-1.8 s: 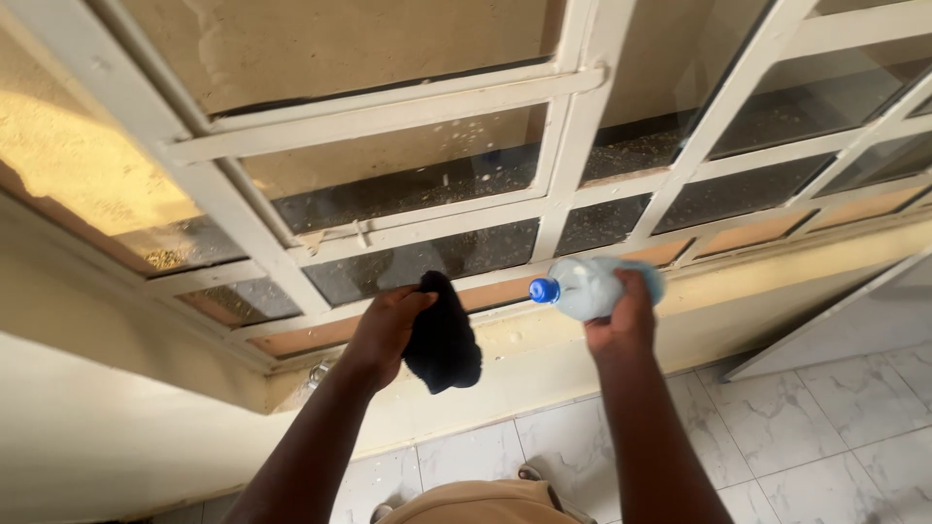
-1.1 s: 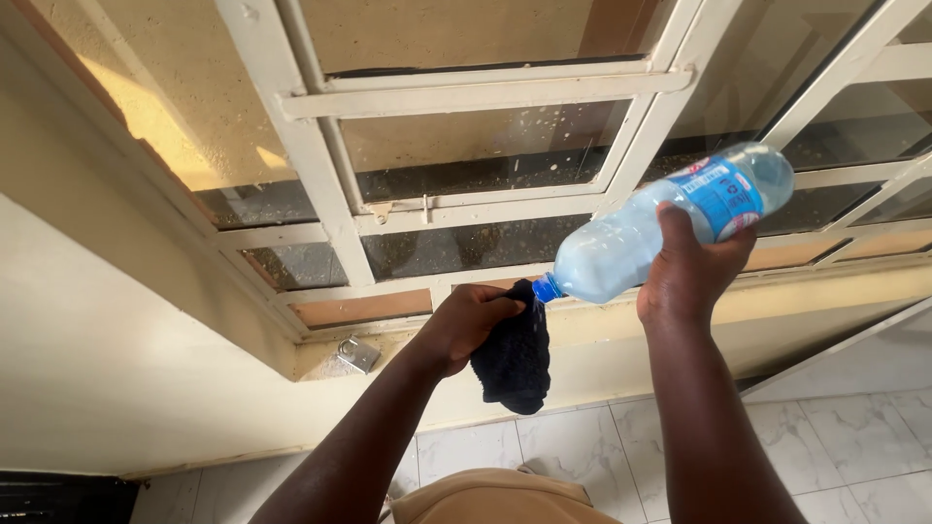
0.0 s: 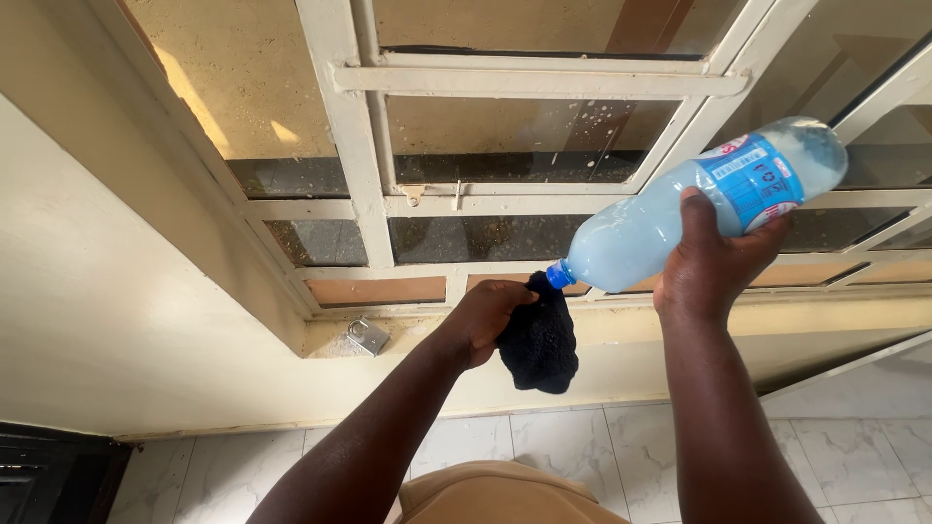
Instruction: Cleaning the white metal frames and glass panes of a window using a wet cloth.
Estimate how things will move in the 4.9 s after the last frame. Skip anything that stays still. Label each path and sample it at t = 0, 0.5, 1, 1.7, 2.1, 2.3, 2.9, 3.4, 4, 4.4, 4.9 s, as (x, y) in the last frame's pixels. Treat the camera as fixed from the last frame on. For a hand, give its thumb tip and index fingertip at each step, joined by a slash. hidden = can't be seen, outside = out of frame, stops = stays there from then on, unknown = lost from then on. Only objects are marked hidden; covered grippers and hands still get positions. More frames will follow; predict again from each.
black cloth: (540, 338) (543, 343) (533, 341) (528, 345) (532, 343) (533, 340) (523, 319) (517, 317) (513, 314) (510, 313) (494, 315)
plastic bottle with blue cap: (702, 204) (693, 204) (706, 205) (741, 202) (722, 231) (675, 268) (632, 315) (638, 307) stops
left hand: (528, 298)/(540, 302) (534, 300)/(547, 302) (533, 300)/(539, 300) (530, 305)/(535, 305) (536, 305)/(540, 302) (538, 303)/(541, 295) (522, 286)/(523, 280) (519, 283)/(516, 277) (514, 278)/(512, 274) (513, 276)/(510, 274) (503, 272)/(495, 270)
right hand: (693, 200)/(765, 182) (684, 202)/(751, 180) (687, 201)/(772, 185) (727, 203)/(817, 190) (721, 223)/(778, 211) (693, 258)/(703, 265) (625, 305)/(604, 323) (622, 306)/(596, 351) (645, 331)/(619, 345) (550, 333)/(542, 351) (503, 297)/(500, 292)

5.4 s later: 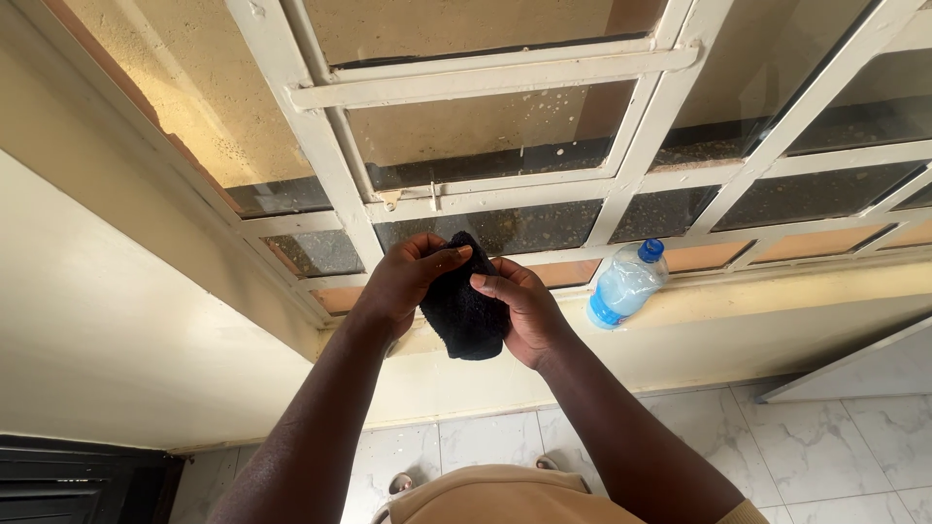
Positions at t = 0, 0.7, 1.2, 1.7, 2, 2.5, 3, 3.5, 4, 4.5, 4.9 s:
black cloth: (465, 303) (465, 295) (460, 298) (457, 295) (457, 293) (452, 286) (455, 281) (460, 262) (466, 178) (454, 191) (441, 195)
left hand: (470, 255)/(456, 257) (462, 237)/(458, 239) (458, 238)/(462, 239) (450, 232)/(456, 236) (447, 229)/(454, 235) (439, 219)/(447, 230) (434, 210)/(439, 213) (377, 146)/(359, 151) (345, 145)/(342, 92) stops
right hand: (464, 280)/(473, 277) (483, 266)/(471, 257) (471, 269)/(452, 254) (464, 260)/(443, 258) (464, 257)/(446, 253) (460, 247)/(453, 240) (460, 249)/(455, 243) (463, 226)/(469, 224) (479, 176)/(492, 167) (466, 181)/(475, 171) (451, 187)/(457, 178)

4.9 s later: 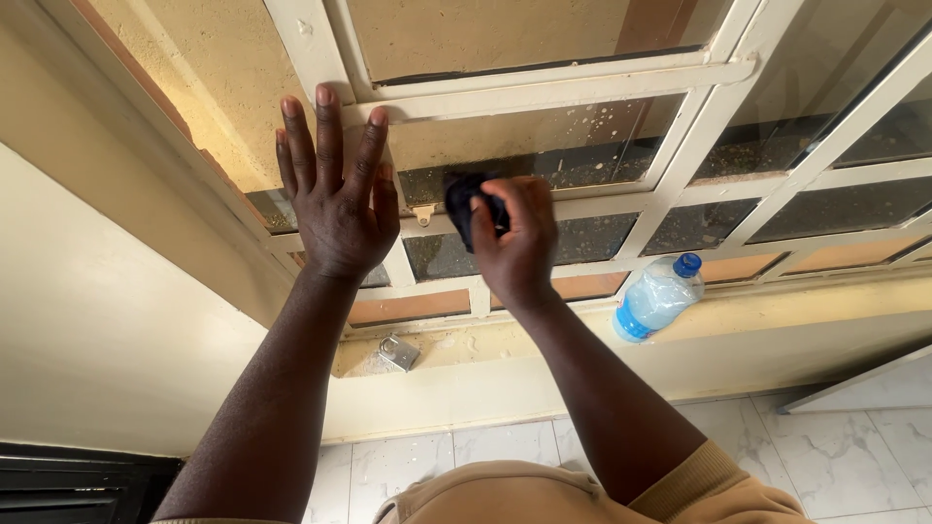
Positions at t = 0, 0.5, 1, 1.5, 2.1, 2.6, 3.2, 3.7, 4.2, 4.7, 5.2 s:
black cloth: (470, 207) (483, 195) (496, 193) (487, 194) (456, 205) (483, 200) (510, 172) (528, 163) (525, 182) (506, 196) (520, 202)
left hand: (378, 157)/(379, 110) (379, 158)/(380, 111) (380, 157)/(381, 110) (376, 165)/(382, 116) (376, 169)/(384, 119) (376, 169)/(387, 120) (372, 168)/(382, 120) (384, 152)/(399, 108) (389, 136)/(387, 97) (389, 126)/(376, 91) (392, 134)/(377, 91)
right hand: (480, 199)/(488, 191) (497, 184)/(505, 174) (512, 184)/(516, 173) (500, 179)/(501, 172) (476, 202)/(463, 187) (498, 190)/(490, 177) (513, 164)/(517, 140) (528, 166)/(531, 141) (529, 183)/(525, 163) (515, 198)/(508, 181) (527, 205)/(520, 187)

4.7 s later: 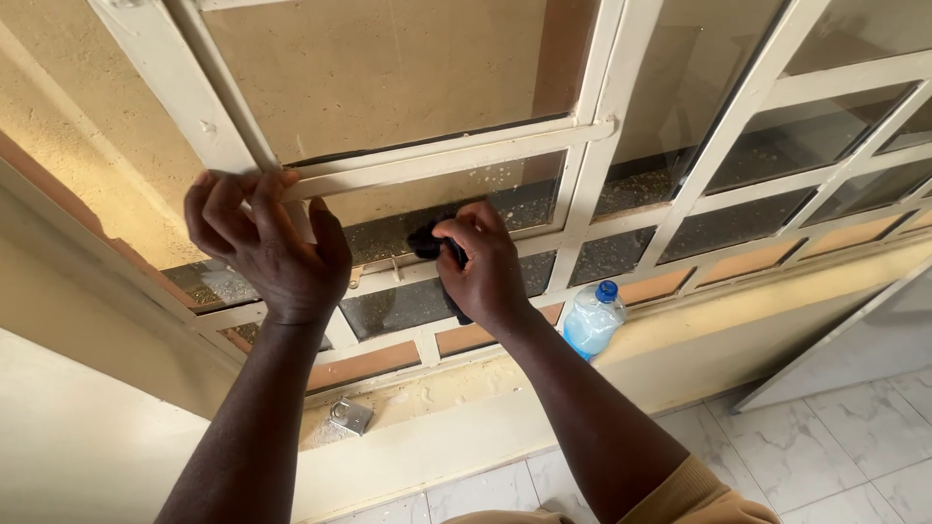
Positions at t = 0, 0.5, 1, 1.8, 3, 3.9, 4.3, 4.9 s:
black cloth: (435, 250) (451, 254) (476, 249) (484, 259) (478, 259) (493, 258) (511, 257) (499, 265)
left hand: (313, 201)/(293, 174) (317, 207)/(295, 172) (320, 214)/(302, 180) (305, 203)/(308, 182) (299, 204)/(304, 186) (293, 198)/(303, 187) (298, 199)/(304, 189) (306, 202)/(297, 189)
right hand: (445, 251)/(435, 237) (459, 255)/(448, 241) (480, 243)/(471, 231) (492, 249)/(487, 235) (485, 256)/(479, 240) (499, 254)/(494, 243) (520, 251)/(513, 241) (509, 262)/(503, 252)

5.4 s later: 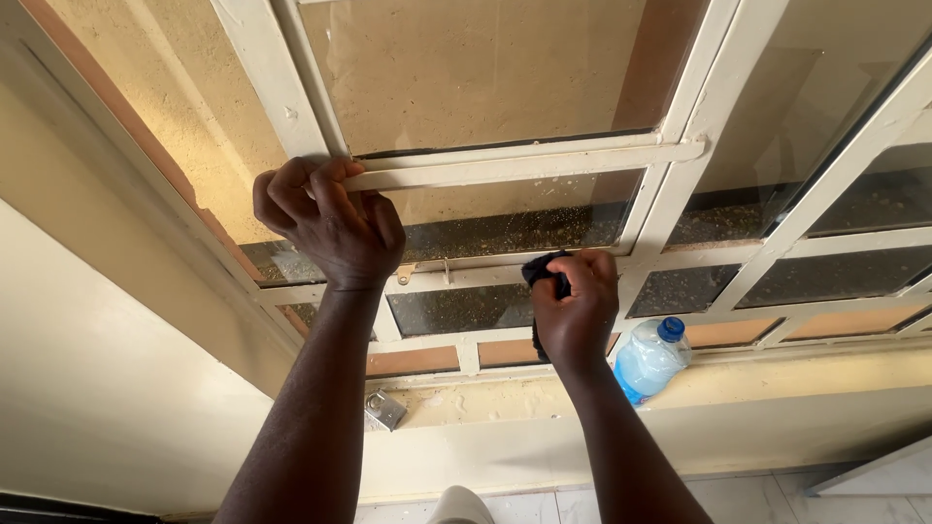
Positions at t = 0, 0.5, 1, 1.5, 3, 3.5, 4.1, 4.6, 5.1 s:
black cloth: (542, 282) (540, 292) (521, 271) (520, 266) (569, 247) (541, 257) (556, 249) (547, 233) (515, 235)
right hand: (552, 283)/(547, 272) (545, 293)/(544, 281) (533, 258)/(527, 243) (532, 258)/(526, 246) (589, 234)/(597, 221) (552, 240)/(556, 228) (576, 233)/(577, 219) (564, 215)/(565, 198) (527, 216)/(528, 203)

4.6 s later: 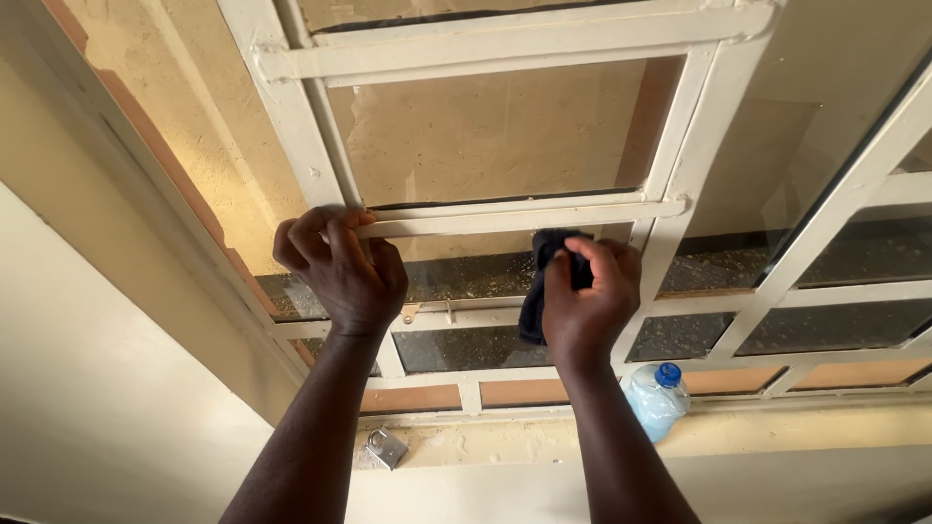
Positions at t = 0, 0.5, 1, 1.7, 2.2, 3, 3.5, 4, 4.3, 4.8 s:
black cloth: (548, 275) (517, 275) (502, 289) (507, 295) (483, 285) (415, 284) (398, 294) (383, 287) (383, 326) (366, 358)
left hand: (366, 236)/(370, 222) (367, 231)/(374, 224) (366, 235)/(371, 223) (365, 241)/(376, 222) (366, 243)/(379, 221) (346, 245)/(377, 215) (347, 248)/(377, 215) (349, 243)/(373, 214) (346, 248)/(370, 215) (369, 315)/(378, 312)
right hand: (564, 258)/(564, 243) (529, 258)/(530, 246) (512, 272)/(510, 261) (515, 278)/(513, 268) (489, 270)/(484, 258) (424, 272)/(419, 264) (405, 286)/(399, 276) (393, 276)/(385, 268) (384, 293)/(387, 284) (377, 326)/(377, 313)

